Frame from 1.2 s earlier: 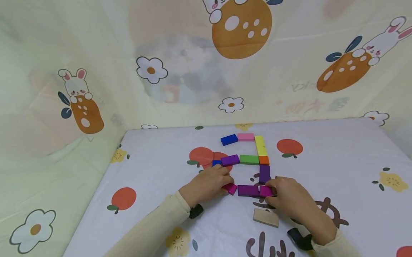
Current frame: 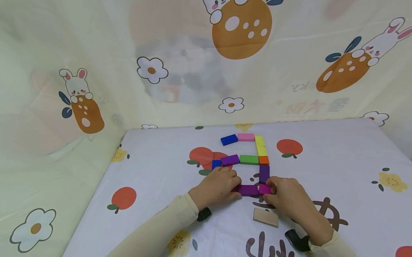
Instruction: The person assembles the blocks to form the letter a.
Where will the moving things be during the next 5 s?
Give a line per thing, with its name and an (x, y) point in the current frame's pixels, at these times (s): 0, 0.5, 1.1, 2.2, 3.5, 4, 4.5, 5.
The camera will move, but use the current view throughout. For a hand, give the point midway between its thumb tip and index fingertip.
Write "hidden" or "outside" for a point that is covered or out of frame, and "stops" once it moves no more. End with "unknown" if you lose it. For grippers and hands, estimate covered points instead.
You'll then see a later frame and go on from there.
left hand: (245, 190) (243, 178) (233, 162) (235, 159) (249, 161) stops
right hand: (269, 191) (269, 190) (269, 190) (270, 190) (273, 177) (270, 176) (269, 170) (269, 160)

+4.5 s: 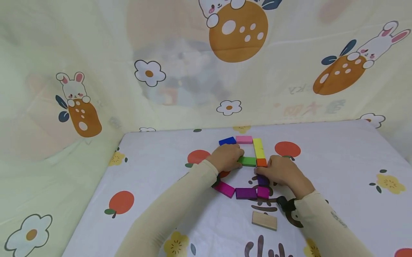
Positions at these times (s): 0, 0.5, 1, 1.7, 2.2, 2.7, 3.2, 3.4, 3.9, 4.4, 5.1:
left hand: (247, 163) (247, 163) (247, 162) (246, 163) (246, 163) (246, 162) (232, 183) (230, 186) (230, 186) (241, 191) (241, 193)
right hand: (268, 172) (267, 162) (267, 160) (269, 164) (269, 174) (268, 175) (256, 189) (254, 193) (254, 193) (271, 179) (271, 181)

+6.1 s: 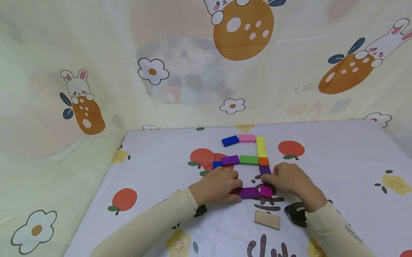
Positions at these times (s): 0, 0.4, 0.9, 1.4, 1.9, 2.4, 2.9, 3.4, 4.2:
left hand: (245, 193) (246, 192) (246, 193) (246, 192) (239, 139) (244, 141) (245, 142) (245, 141) (254, 162)

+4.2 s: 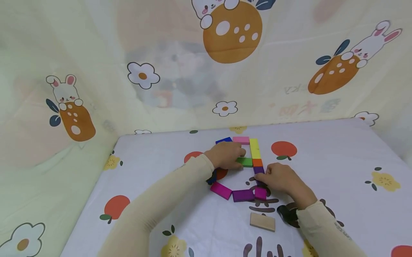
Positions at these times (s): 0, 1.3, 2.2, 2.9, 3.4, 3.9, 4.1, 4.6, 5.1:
plain wooden block: (263, 222) (263, 222) (261, 221) (279, 198) (279, 192) stops
left hand: (248, 163) (242, 186) (237, 195) (231, 192) (255, 191) (265, 191) (264, 191) (244, 169) (222, 165)
right hand: (266, 178) (266, 190) (265, 215) (284, 200) (284, 193) stops

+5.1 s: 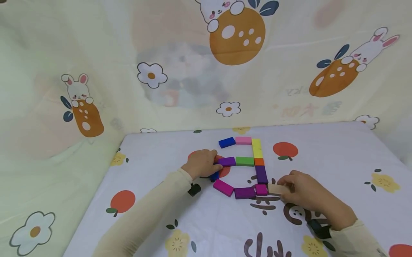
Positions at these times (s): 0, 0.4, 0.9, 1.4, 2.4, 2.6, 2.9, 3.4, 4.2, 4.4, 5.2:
left hand: (224, 163) (226, 163) (227, 164) (245, 161) (269, 184) (274, 187) (272, 187) (263, 186) (254, 192) (252, 192) (233, 188)
right hand: (283, 190) (283, 190) (283, 190) (283, 190) (282, 190) (283, 190) (282, 191) (283, 190) (281, 190) (278, 188) (268, 190)

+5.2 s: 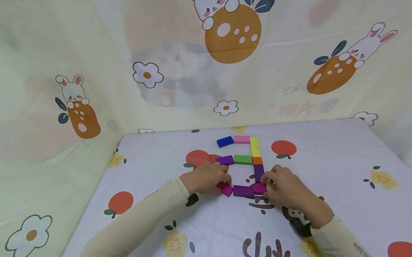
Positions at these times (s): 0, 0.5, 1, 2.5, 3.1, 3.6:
left hand: (232, 187) (233, 176) (227, 162) stops
right hand: (267, 188) (267, 189) (267, 189) (274, 187) stops

